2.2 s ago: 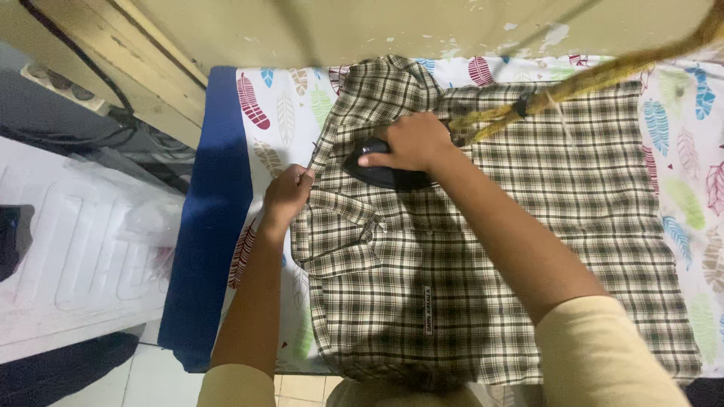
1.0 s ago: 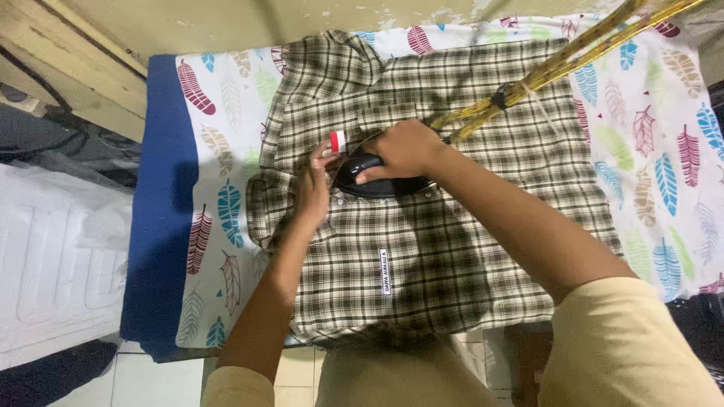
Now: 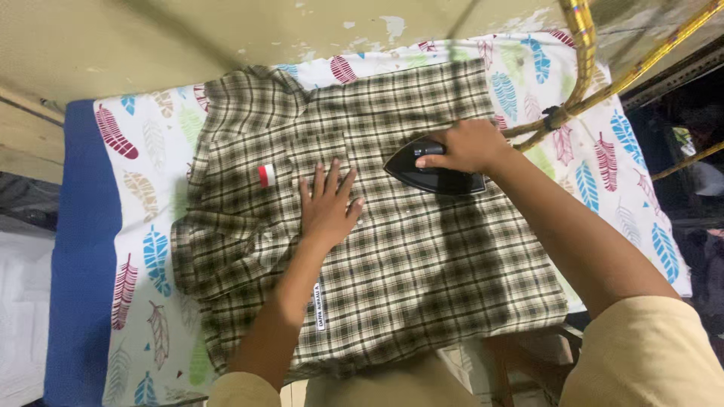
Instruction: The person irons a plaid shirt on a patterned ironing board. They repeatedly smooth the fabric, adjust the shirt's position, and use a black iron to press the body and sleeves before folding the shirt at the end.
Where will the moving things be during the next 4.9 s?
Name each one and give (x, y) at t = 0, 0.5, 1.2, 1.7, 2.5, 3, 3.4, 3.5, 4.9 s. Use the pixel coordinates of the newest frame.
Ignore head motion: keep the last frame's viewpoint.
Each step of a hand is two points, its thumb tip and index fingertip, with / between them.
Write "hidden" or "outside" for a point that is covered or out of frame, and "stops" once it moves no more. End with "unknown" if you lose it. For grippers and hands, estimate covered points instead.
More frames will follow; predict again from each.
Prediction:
black iron with yellow hose: (437, 167) (476, 150) (401, 148) (344, 124) (483, 106) (458, 184) (460, 235) (448, 248) (479, 264)
left hand: (362, 199)/(352, 169) (359, 199)/(351, 171) (325, 179)/(303, 155) (324, 179)/(301, 157) (319, 177)/(294, 153) (312, 169)/(293, 154) (259, 261)/(238, 254) (232, 294)/(196, 286) (224, 321)/(209, 330)
right hand: (420, 168)/(435, 144) (463, 136)/(484, 127) (378, 141)/(394, 125) (315, 116)/(336, 103) (471, 83)/(489, 81) (448, 192)/(454, 171) (449, 251)/(456, 216) (435, 262)/(446, 227) (465, 253)/(493, 230)

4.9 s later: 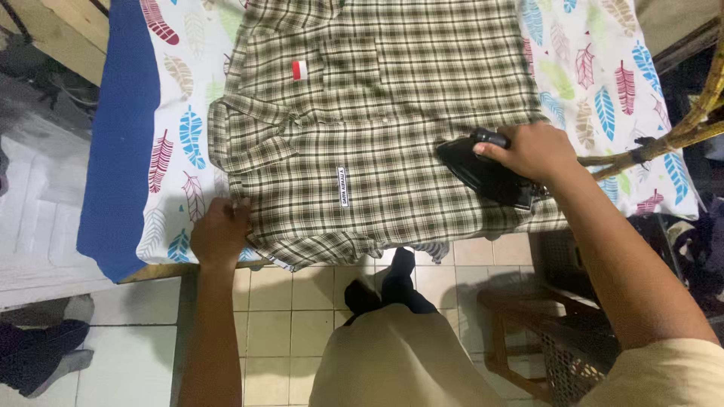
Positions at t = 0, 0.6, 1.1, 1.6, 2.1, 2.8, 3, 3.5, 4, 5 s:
black iron with yellow hose: (486, 167) (354, 209) (287, 191) (450, 187) (513, 161) (569, 111) (567, 84) (547, 50) (540, 13) (559, 7)
plaid short-sleeved shirt: (379, 124) (386, 124) (387, 125) (380, 127) (397, 123) (397, 123) (397, 123) (397, 123) (397, 123) (394, 116)
left hand: (249, 200)/(233, 211) (236, 203)/(230, 200) (234, 203)/(227, 195) (241, 206)/(239, 188) (339, 181)/(336, 165) (448, 175)/(443, 144) (446, 177)/(440, 147) (448, 175)/(440, 144) (443, 180)/(435, 149) (297, 220)/(284, 217)
right hand: (475, 151)/(502, 140) (327, 220)/(342, 185) (250, 196)/(289, 177) (431, 179)/(459, 167) (503, 153)/(521, 133) (564, 75)/(585, 88) (570, 47)/(593, 60) (553, 12)/(574, 13) outside (564, 186)/(576, 196)

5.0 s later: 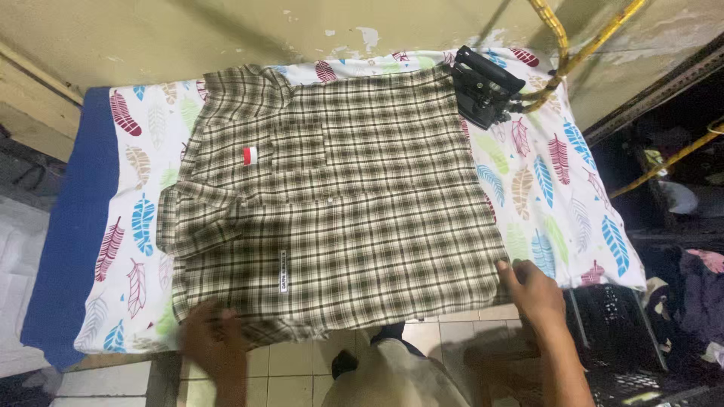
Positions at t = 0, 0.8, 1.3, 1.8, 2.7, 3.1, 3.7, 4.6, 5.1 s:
plaid short-sleeved shirt: (330, 198) (340, 200) (340, 202) (332, 209) (324, 183) (320, 183) stops
left hand: (225, 313)/(216, 308) (226, 341)/(222, 329) (271, 376)/(262, 358) (214, 348)/(212, 328) (204, 231)/(224, 212) (189, 219)/(217, 188) (200, 271)/(216, 267) (176, 291)/(172, 287) (188, 288)/(182, 303)
right hand: (500, 264)/(517, 271) (524, 297)/(520, 298) (521, 303)/(518, 303) (539, 289)/(539, 271) (484, 190)/(489, 188) (472, 188)/(481, 183) (482, 219)/(499, 230) (489, 225)/(500, 235) (490, 227)/(505, 226)

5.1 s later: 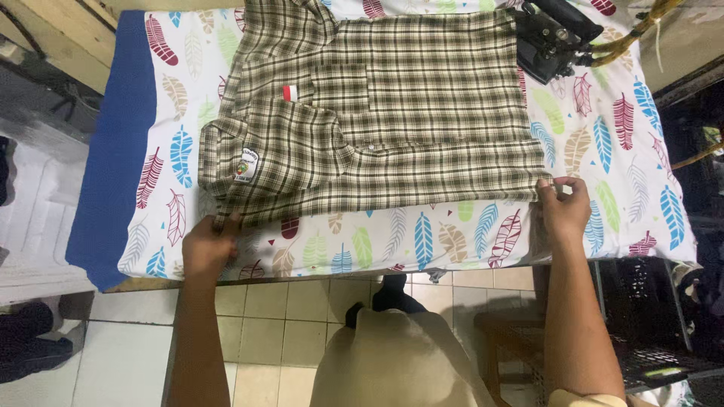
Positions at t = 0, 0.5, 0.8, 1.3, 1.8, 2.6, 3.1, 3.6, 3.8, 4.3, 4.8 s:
black iron with yellow hose: (552, 38) (552, 38) (552, 38) (552, 38) (552, 38) (552, 38) (552, 38) (552, 38) (552, 38) (540, 35) (539, 57)
left hand: (238, 215)/(230, 230) (286, 192)/(279, 188) (370, 162)/(364, 148) (366, 165)/(361, 159) (368, 169)/(366, 156) (410, 185)/(406, 156) (413, 193)/(406, 155) (417, 202)/(404, 157) (419, 201)/(407, 154) (419, 203)/(407, 157) (414, 200)/(402, 156)
right hand: (541, 182)/(557, 183) (528, 168)/(535, 158) (479, 155)/(486, 142) (487, 146)/(489, 142) (492, 162)/(495, 139) (421, 183)/(419, 157) (477, 181)/(491, 147) (507, 176)/(519, 147) (512, 175)/(522, 148) (534, 18)/outside (536, 25)/(563, 33)

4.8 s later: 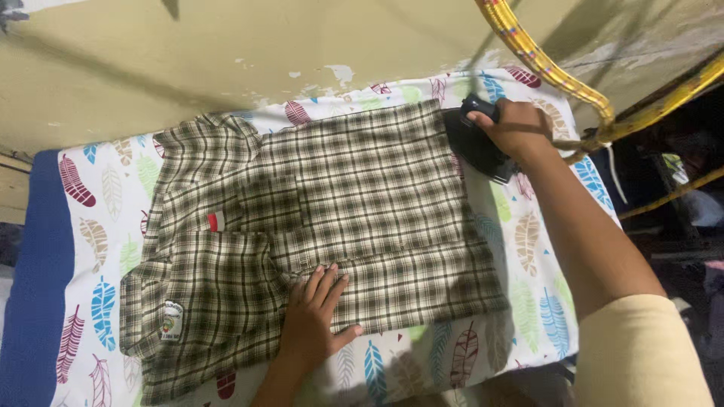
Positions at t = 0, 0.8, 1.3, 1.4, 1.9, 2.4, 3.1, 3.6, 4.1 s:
black iron with yellow hose: (481, 138) (429, 275) (353, 306) (332, 321) (300, 330) (269, 330) (270, 330) (287, 348) (397, 321)
left hand: (361, 327)/(344, 274) (328, 314)/(327, 279) (171, 336)/(195, 310) (189, 334)/(204, 310) (241, 364)/(241, 320) (244, 361)/(231, 310) (236, 351)/(230, 312) (236, 349)/(231, 314) (242, 340)/(235, 312)
right hand: (468, 117)/(499, 118) (419, 286)/(436, 251) (341, 325)/(363, 281) (319, 341)/(337, 291) (286, 342)/(313, 298) (254, 315)/(300, 294) (258, 314)/(303, 287) (272, 350)/(309, 307) (388, 325)/(411, 285)

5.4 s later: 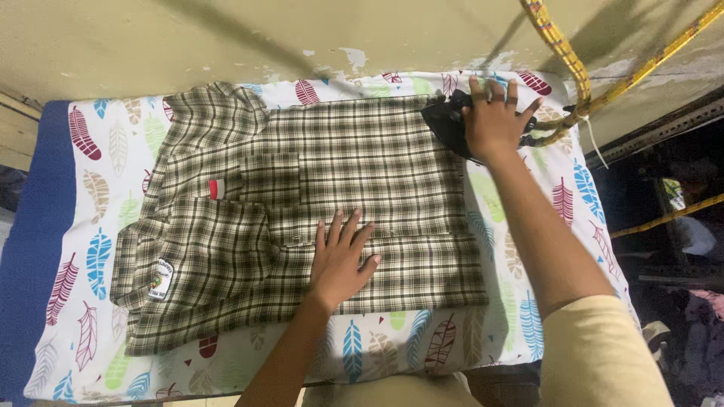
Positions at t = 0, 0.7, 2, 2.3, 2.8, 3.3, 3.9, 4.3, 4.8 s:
black iron with yellow hose: (462, 124) (469, 131) (469, 131) (469, 131) (469, 131) (469, 131) (469, 131) (473, 138) (408, 159)
plaid short-sleeved shirt: (308, 213) (308, 213) (292, 214) (288, 219) (296, 219) stops
left hand: (378, 257)/(369, 224) (268, 243)/(262, 227) (176, 328)/(178, 333) (188, 318)/(192, 294) (227, 308)/(222, 273) (260, 303)/(253, 268) (356, 255)/(351, 223) (358, 235)/(353, 204) (354, 226)/(348, 204)
right hand: (464, 110)/(475, 79) (367, 228)/(378, 201) (277, 314)/(278, 300) (239, 311)/(244, 281) (231, 316)/(242, 268) (309, 304)/(317, 265) (417, 199)/(441, 162) (465, 104)/(486, 100) (408, 133)/(431, 137)

